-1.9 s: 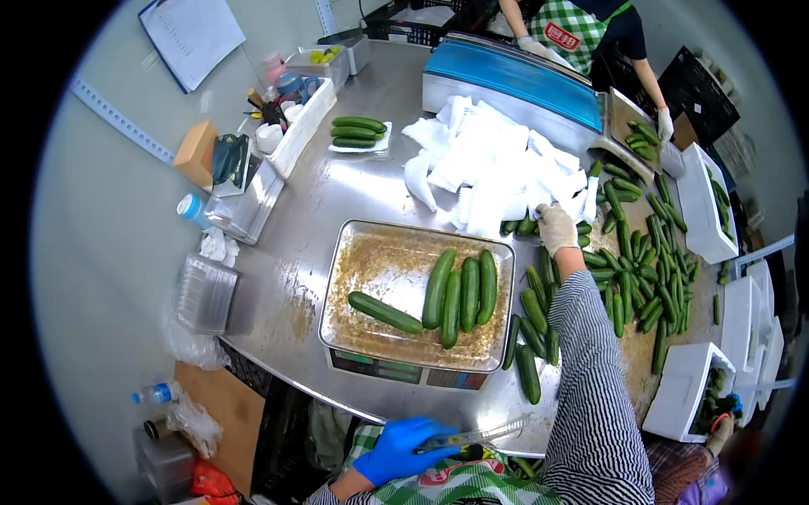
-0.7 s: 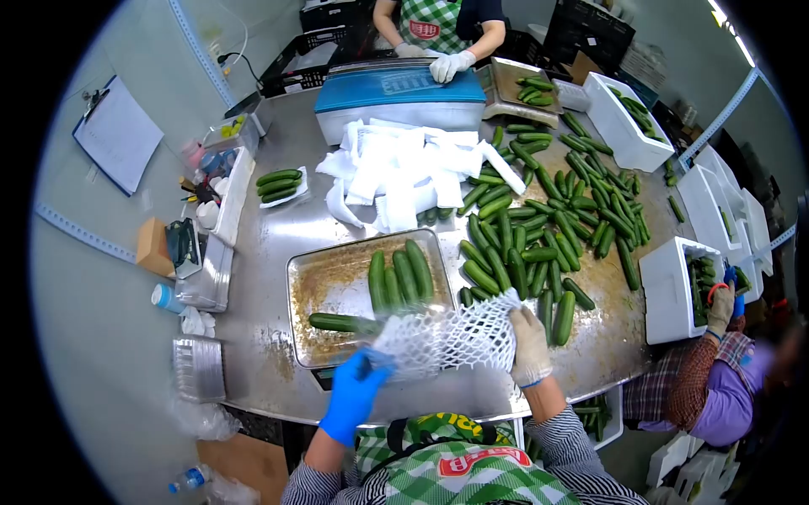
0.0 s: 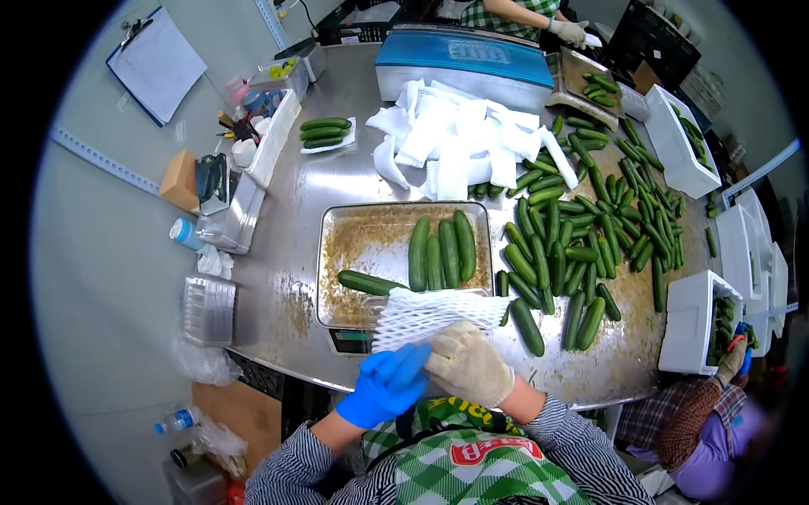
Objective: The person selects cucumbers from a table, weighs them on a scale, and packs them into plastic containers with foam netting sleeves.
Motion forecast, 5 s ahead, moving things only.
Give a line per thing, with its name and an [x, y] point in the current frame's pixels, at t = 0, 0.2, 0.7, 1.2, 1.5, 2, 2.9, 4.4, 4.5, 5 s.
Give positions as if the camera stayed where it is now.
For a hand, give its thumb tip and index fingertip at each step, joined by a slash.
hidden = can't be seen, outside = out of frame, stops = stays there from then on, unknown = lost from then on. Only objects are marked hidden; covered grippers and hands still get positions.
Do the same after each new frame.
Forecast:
clear plastic tray: [430, 331] [422, 335] [399, 372] [354, 365] [309, 323] [327, 328] [364, 292] stops
white foam net sleeve: [436, 318] [425, 325] [396, 364] [353, 360] [307, 317] [325, 324] [360, 287] [355, 272] stops
green cucumber: [372, 284] [372, 284] [372, 284] [372, 284] [372, 284] [372, 284] [437, 245] [362, 305] [363, 306] [367, 314]
pair of green cucumbers: [456, 249] [456, 249] [456, 249] [456, 249] [456, 247] [449, 233] [433, 228] [363, 282] stops
left hand: [415, 376]/[424, 369] [401, 382]/[407, 375] [378, 395]/[395, 392] [329, 387]/[337, 380] [287, 341]/[292, 336] [305, 350]/[314, 342] [346, 321]/[356, 306] [343, 302]/[335, 304] [345, 299]/[337, 303] [339, 298]/[330, 276]
right hand: [425, 370]/[415, 353] [440, 376]/[425, 353] [413, 343]/[420, 335] [410, 314]/[429, 293] [425, 299]/[456, 265] [436, 273]/[457, 220] [432, 262]/[450, 221] [378, 296]/[398, 287] [380, 290]/[401, 280] [382, 296]/[395, 290]

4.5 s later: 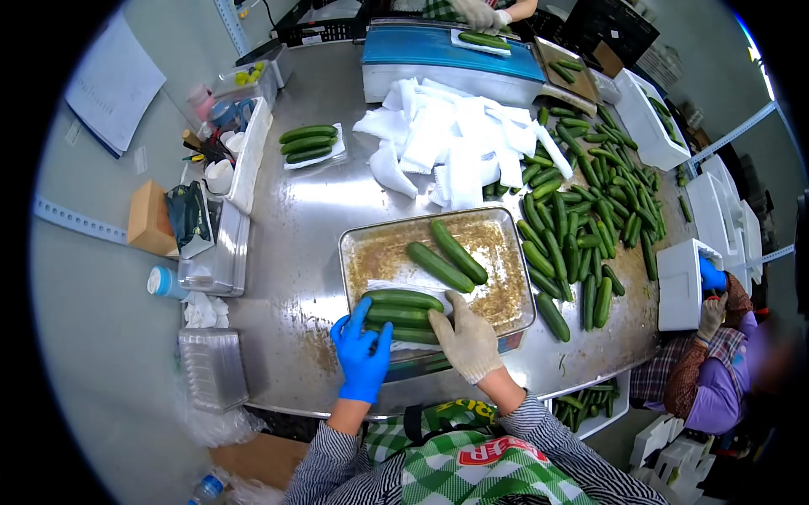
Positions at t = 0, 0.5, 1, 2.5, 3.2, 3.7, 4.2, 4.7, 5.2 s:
clear plastic tray: [402, 321] [407, 323] [417, 319] [408, 330] [421, 325] [410, 312] [312, 181] [317, 168] [330, 156]
white foam net sleeve: [407, 303] [411, 302] [422, 302] [408, 326] [421, 322] [409, 305] [312, 179] [318, 168] [333, 156]
pair of green cucumbers: [402, 308] [405, 312] [409, 308] [406, 329] [417, 320] [409, 315] [314, 195] [315, 182] hidden
pair of long green cucumbers: [449, 259] [449, 259] [449, 259] [407, 309] [417, 319] [409, 312] [308, 179] [313, 165] [329, 150]
white foam net sleeve: [388, 169] [388, 169] [388, 169] [388, 169] [388, 169] [388, 169] [388, 169] [392, 162] [396, 154]
left hand: [390, 332]/[382, 338] [383, 333]/[370, 311] [383, 322]/[360, 290] [369, 321]/[354, 289] [402, 346]/[369, 299] [414, 338]/[367, 297] [304, 203]/[275, 177] [312, 200]/[283, 160] [319, 193]/[311, 153]
right hand: [436, 317]/[450, 301] [437, 322]/[445, 313] [443, 338]/[453, 327] [444, 329]/[442, 301] [452, 310]/[468, 277] [448, 294]/[452, 272] [334, 159]/[340, 159] [350, 163]/[362, 140] [404, 159]/[404, 146]

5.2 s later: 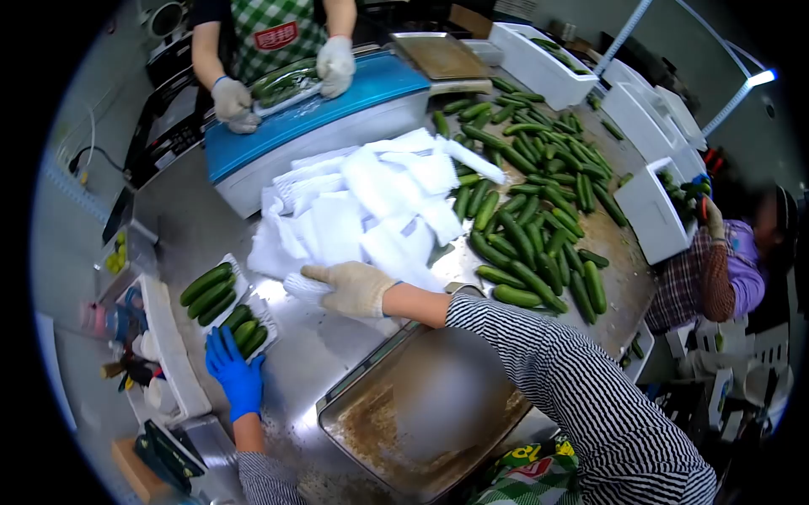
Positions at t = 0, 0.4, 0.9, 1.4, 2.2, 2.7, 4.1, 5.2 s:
white foam net sleeve: [310, 288] [410, 274] [470, 368] [547, 384] [604, 349] [610, 348] [605, 305] hidden
green cucumber: hidden hidden [558, 337] [558, 337] [567, 314] [583, 308] [561, 278] [584, 307]
dark green cucumber: hidden hidden hidden hidden hidden hidden [576, 243] [570, 295]
left hand: [258, 358]/[222, 327] [250, 337]/[215, 303] [465, 368]/[446, 356] [543, 374]/[532, 365] [602, 318]/[580, 310] [602, 322]/[590, 308] [592, 268]/[572, 261] [591, 286]/[599, 255]
right hand: [323, 297]/[313, 272] [409, 251]/[409, 218] [501, 348]/[487, 300] [578, 355]/[573, 336] [597, 305]/[588, 318] [610, 294]/[599, 276] [605, 225]/[590, 204] [620, 262]/[596, 270]

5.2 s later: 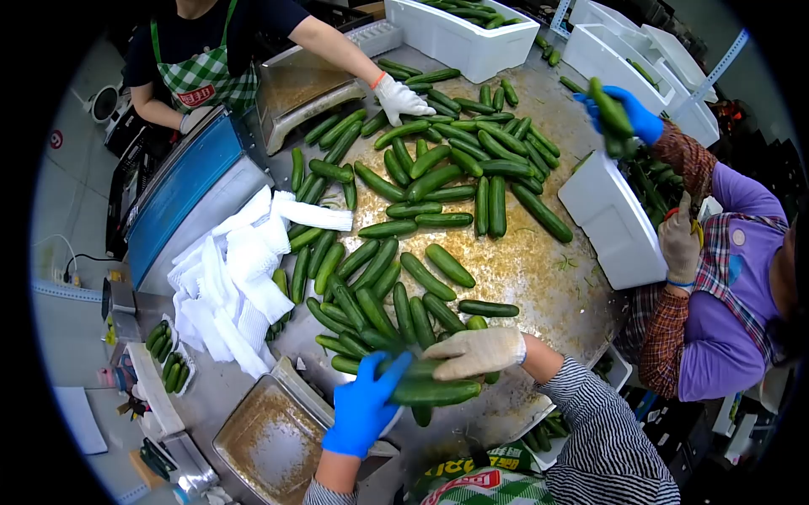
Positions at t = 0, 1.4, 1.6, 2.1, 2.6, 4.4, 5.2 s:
white foam net sleeve: hidden [307, 487] [308, 489] [315, 491] outside outside outside
green cucumber: [434, 391] [260, 464] stops
dark green cucumber: [423, 370] [262, 453] stops
long curved cucumber: hidden [446, 184] [441, 171] [342, 325] [248, 448] [273, 426] [273, 426]
light green cucumber: hidden [430, 182] [428, 177] [375, 317] [259, 465] [303, 363] [330, 344]
left hand: [395, 392]/[407, 357] [278, 477]/[273, 489] [278, 480]/[276, 490] [279, 478]/[272, 481] outside outside outside
right hand: [433, 374]/[423, 364] [373, 306]/[383, 284] [427, 210]/[460, 173] [399, 360]/[376, 330] [290, 472]/[268, 447] [311, 411]/[317, 379] [344, 391]/[345, 383]

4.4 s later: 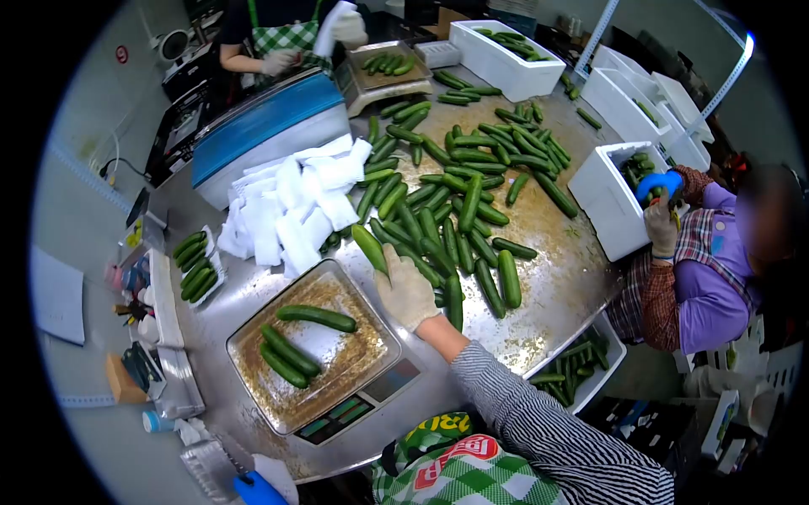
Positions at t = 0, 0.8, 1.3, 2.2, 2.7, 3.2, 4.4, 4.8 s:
white foam net sleeve: [276, 477] [276, 479] [280, 488] outside [277, 503] [276, 498] [266, 502] [266, 503]
dark green cucumber: [291, 350] [291, 350] [291, 350] [291, 350] [291, 350] [291, 350] [320, 316] [423, 249]
thick green cucumber: hidden [418, 256] [449, 297] [304, 339] stops
dark green cucumber: hidden hidden hidden [367, 313] [361, 359] [282, 384] [289, 384] [289, 384]
left hand: [249, 470]/[249, 477] [247, 476]/[247, 480] [250, 487]/[251, 490] outside [253, 504]/outside [250, 498]/[252, 500] [241, 502]/[245, 504] [242, 503]/[243, 504]
right hand: [378, 275]/[390, 250] [425, 240]/[418, 249] [441, 314]/[459, 298] [368, 341]/[368, 343] [367, 386]/[365, 349] [288, 408]/[285, 380] [306, 340]/[309, 321] [426, 278]/[432, 253]

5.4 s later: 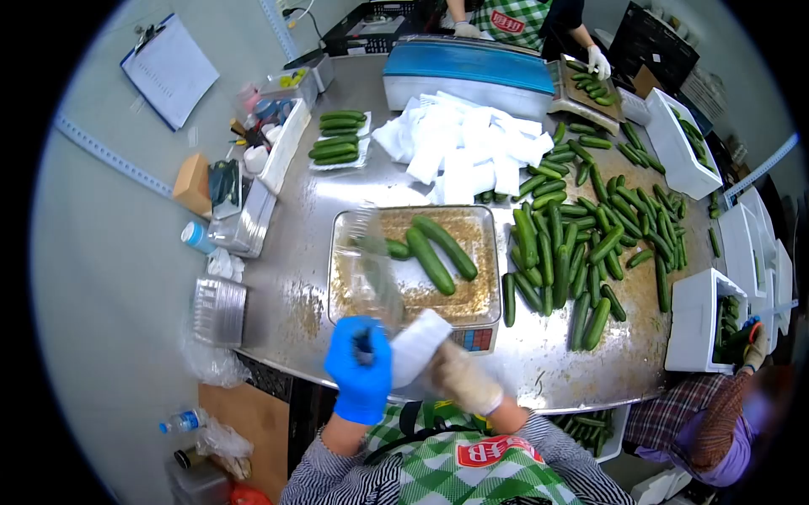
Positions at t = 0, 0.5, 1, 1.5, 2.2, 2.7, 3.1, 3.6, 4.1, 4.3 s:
white foam net sleeve: [417, 347] [466, 256] [444, 294] [446, 307] [350, 342] [260, 312] [257, 305] [284, 291] [360, 264] [391, 268]
clear plastic tray: [367, 271] [437, 299] [438, 310] [443, 321] [350, 347] [270, 312] [267, 306] [284, 296] [364, 280] [388, 283]
green cucumber: [386, 247] [386, 247] [386, 247] [386, 247] [386, 247] [386, 247] [382, 265] [405, 252] [372, 266] [370, 278]
thick green cucumber: [430, 261] [430, 261] [430, 261] [430, 261] [425, 258] [383, 227] [393, 247] [403, 237] [369, 247] [378, 263]
dark green cucumber: [377, 278] [377, 278] [377, 278] [377, 278] [377, 278] [377, 278] [370, 281] [406, 269] [375, 288] [373, 299]
left hand: [377, 329]/[372, 326] [434, 331]/[442, 322] [427, 340]/[435, 328] [417, 343]/[430, 326] [330, 371]/[335, 360] [261, 348]/[254, 335] [259, 339]/[251, 327] [278, 325]/[276, 309] [370, 306]/[379, 293] [366, 309]/[377, 296]
right hand: [427, 369]/[422, 329] [477, 279]/[466, 263] [452, 323]/[449, 283] [476, 297]/[478, 285] [436, 298]/[445, 266] [375, 251]/[390, 216] [367, 299]/[401, 244] [378, 283]/[400, 232] [368, 302]/[364, 233] [370, 287]/[383, 247]

